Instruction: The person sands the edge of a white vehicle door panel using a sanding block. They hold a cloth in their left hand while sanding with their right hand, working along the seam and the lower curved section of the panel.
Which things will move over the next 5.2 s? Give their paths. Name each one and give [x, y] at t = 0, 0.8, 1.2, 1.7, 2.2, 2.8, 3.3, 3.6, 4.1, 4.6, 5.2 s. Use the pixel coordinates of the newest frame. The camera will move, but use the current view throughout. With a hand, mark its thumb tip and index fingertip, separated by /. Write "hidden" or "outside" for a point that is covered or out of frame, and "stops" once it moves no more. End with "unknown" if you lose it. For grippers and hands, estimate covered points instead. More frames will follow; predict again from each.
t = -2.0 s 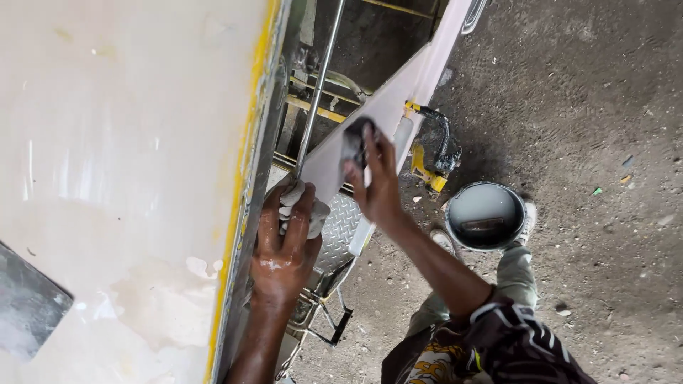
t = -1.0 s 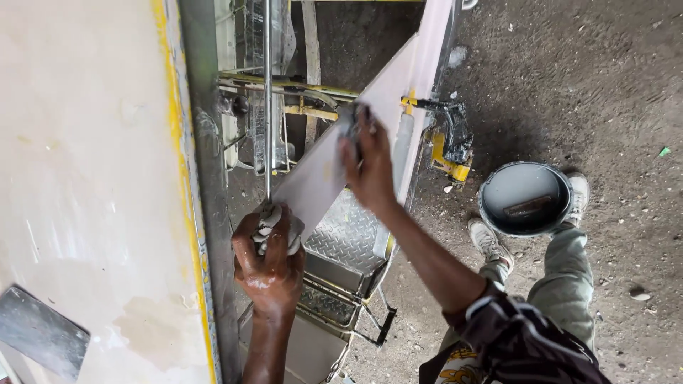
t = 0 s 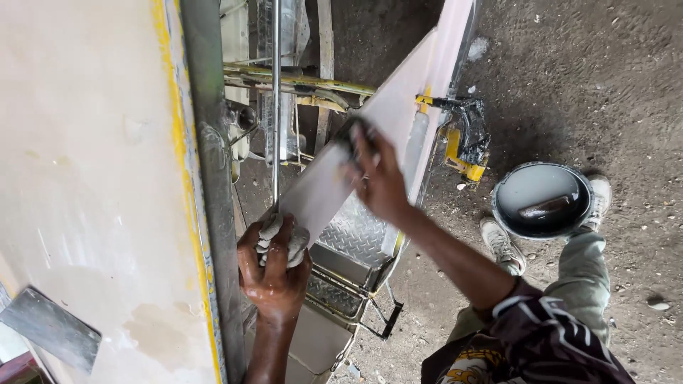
black sanding block: [355, 139] [334, 191] [358, 152] [375, 132] [392, 130] [363, 173] [348, 197] [378, 172] [346, 193] [372, 179] [386, 156]
dark gray sandpaper sheet: [350, 142] [331, 193] [354, 160] [371, 139] [389, 132] [359, 175] [342, 201] [375, 173] [341, 199] [369, 182] [384, 157]
crumpled off-white cloth: [282, 241] [287, 236] [290, 239] [299, 248] [296, 242] [294, 234] [293, 232] [295, 234] [294, 235] [298, 232] [297, 230]
left hand: [298, 240]/[289, 217] [297, 237]/[294, 212] [300, 238]/[301, 213] [313, 243]/[304, 220] [310, 249]/[304, 221] [306, 245]/[299, 215] [306, 238]/[298, 215] stops
right hand: [343, 164]/[356, 127] [330, 206]/[344, 174] [353, 168]/[370, 131] [369, 155]/[385, 120] [383, 139]/[396, 114] [357, 190]/[375, 158] [340, 217]/[357, 186] [371, 182]/[381, 166] [336, 220]/[350, 187] [364, 199]/[376, 172] [378, 165]/[388, 154]

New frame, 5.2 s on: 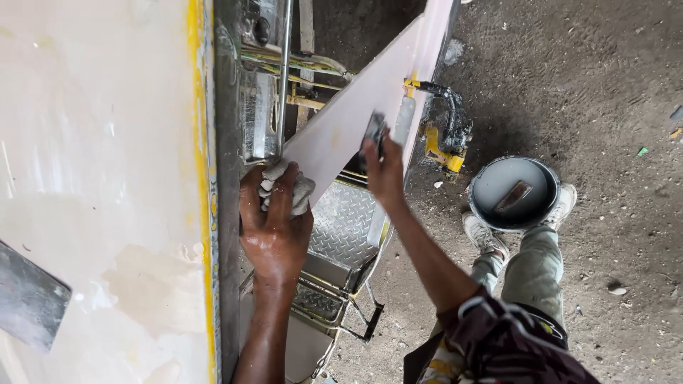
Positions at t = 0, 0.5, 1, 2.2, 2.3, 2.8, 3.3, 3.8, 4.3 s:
black sanding block: [375, 133] [360, 155] [393, 97] [384, 110] [404, 76] [398, 73] [389, 93] [379, 121] [379, 129]
dark gray sandpaper sheet: [372, 134] [357, 158] [389, 99] [381, 112] [401, 79] [395, 75] [385, 95] [375, 124] [374, 134]
crumpled off-white cloth: [285, 189] [292, 196] [295, 195] [292, 214] [291, 214] [292, 203] [296, 207] [295, 199] [289, 218]
left hand: [299, 203]/[293, 166] [299, 204]/[301, 170] [306, 215]/[301, 175] [306, 228]/[299, 191] [303, 227]/[296, 186] [305, 200]/[300, 170] [310, 197]/[302, 176] [309, 191]/[301, 169] [306, 203]/[296, 182]
right hand: [367, 140]/[375, 133] [359, 163]/[377, 135] [386, 104]/[400, 85] [376, 122]/[396, 94] [394, 86]/[411, 68] [389, 87]/[397, 78] [384, 103]/[392, 82] [371, 141]/[387, 114] [378, 144]/[395, 115]

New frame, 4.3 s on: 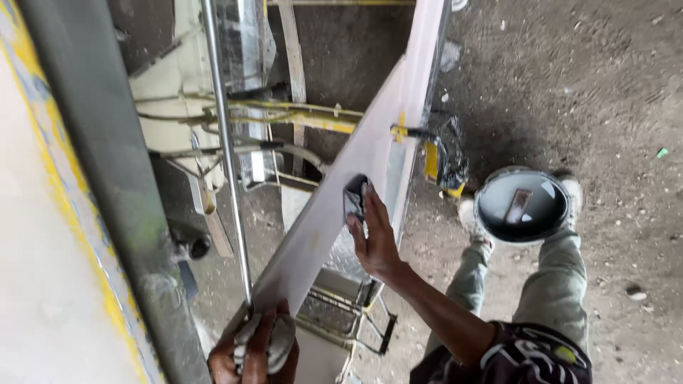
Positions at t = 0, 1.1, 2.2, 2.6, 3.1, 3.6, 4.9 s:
black sanding block: [357, 195] [392, 87] [356, 170] [350, 181] [365, 152] [391, 93] [389, 93]
dark gray sandpaper sheet: [353, 202] [388, 88] [353, 177] [346, 187] [361, 155] [388, 95] [386, 94]
left hand: [283, 310]/[267, 304] [283, 310]/[269, 311] [287, 333]/[272, 319] [284, 320]/[268, 313] [288, 327]/[268, 315] [290, 326]/[268, 320] [289, 321]/[270, 315]
right hand: [359, 210]/[373, 179] [386, 91]/[388, 92] [357, 186]/[368, 154] [347, 194]/[358, 160] [362, 165]/[375, 129] [387, 99]/[389, 93] [382, 98]/[385, 98]

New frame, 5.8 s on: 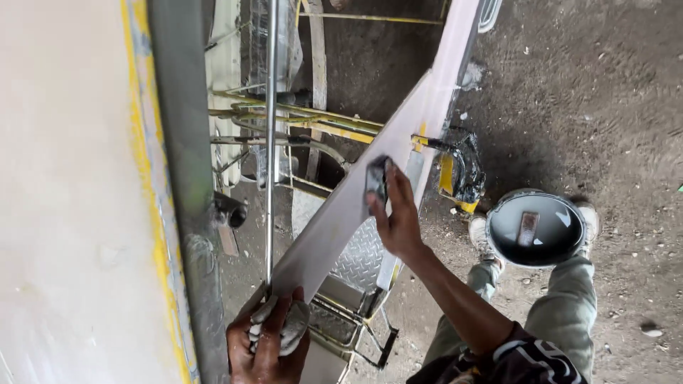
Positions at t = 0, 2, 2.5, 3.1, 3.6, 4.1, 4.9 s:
black sanding block: [379, 181] [404, 145] [384, 173] [419, 135] [418, 125] [377, 181] [405, 197]
dark gray sandpaper sheet: [375, 185] [400, 146] [379, 177] [416, 135] [415, 127] [374, 183] [404, 197]
crumpled off-white cloth: [280, 325] hidden hidden [291, 322] [292, 318] [285, 311] [282, 307]
right hand: [383, 184]/[398, 152] [398, 153]/[412, 132] [383, 182]/[402, 152] [409, 140]/[419, 120] [405, 143]/[408, 127] [367, 202]/[380, 174] [407, 198]/[415, 202]

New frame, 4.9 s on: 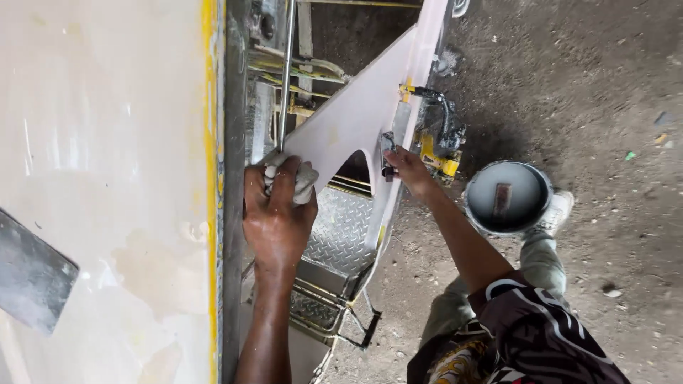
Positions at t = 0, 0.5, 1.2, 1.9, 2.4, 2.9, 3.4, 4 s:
black sanding block: [388, 155] [443, 187] [564, 204] [510, 231] [448, 296] [372, 324] [351, 350] [324, 336]
dark gray sandpaper sheet: [387, 155] [431, 178] [510, 240] [479, 230] [445, 299] [370, 322] [351, 351] [324, 336]
crumpled off-white cloth: [291, 179] [381, 238] [552, 299] [542, 280] [484, 342] [388, 333] [345, 310] [311, 367]
left hand: [305, 187]/[296, 157] [401, 238]/[381, 214] [517, 269]/[523, 257] [478, 256]/[497, 236] [459, 333]/[425, 299] [369, 333]/[359, 341] [343, 346]/[355, 360] [318, 336]/[326, 340]
right hand: [391, 153]/[397, 163] [459, 167]/[425, 171] [565, 228]/[537, 197] [511, 226]/[492, 217] [438, 272]/[434, 273] [363, 309]/[374, 312] [354, 317]/[348, 316] [318, 372]/[313, 371]

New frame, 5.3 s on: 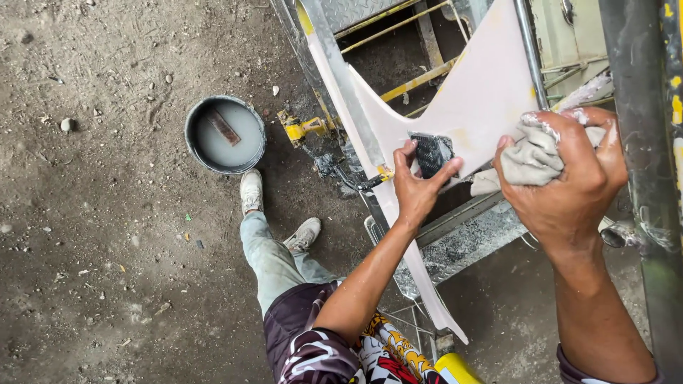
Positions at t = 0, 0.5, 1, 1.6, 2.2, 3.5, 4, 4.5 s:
black sanding block: [430, 156] [436, 134] [440, 125] [423, 85] [425, 65] [426, 98] [415, 163] [417, 157]
dark gray sandpaper sheet: [433, 156] [443, 137] [447, 125] [426, 85] [428, 66] [438, 97] [413, 161] [416, 156]
crumpled off-white cloth: [537, 150] [553, 123] [560, 108] [566, 112] [561, 104] [556, 157] [451, 198] [486, 180]
left hand: [460, 161]/[417, 142] [436, 138]/[422, 123] [453, 124]/[434, 115] [428, 81]/[419, 71] [442, 64]/[420, 72] [418, 85]/[423, 67] [404, 161]/[409, 151] [422, 153]/[410, 139]
right hand: [511, 141]/[538, 123] [522, 115]/[549, 99] [531, 98]/[563, 77] [536, 102]/[571, 79] [530, 92]/[566, 68] [532, 143]/[557, 135] [463, 226]/[408, 178] [465, 164]/[491, 142]

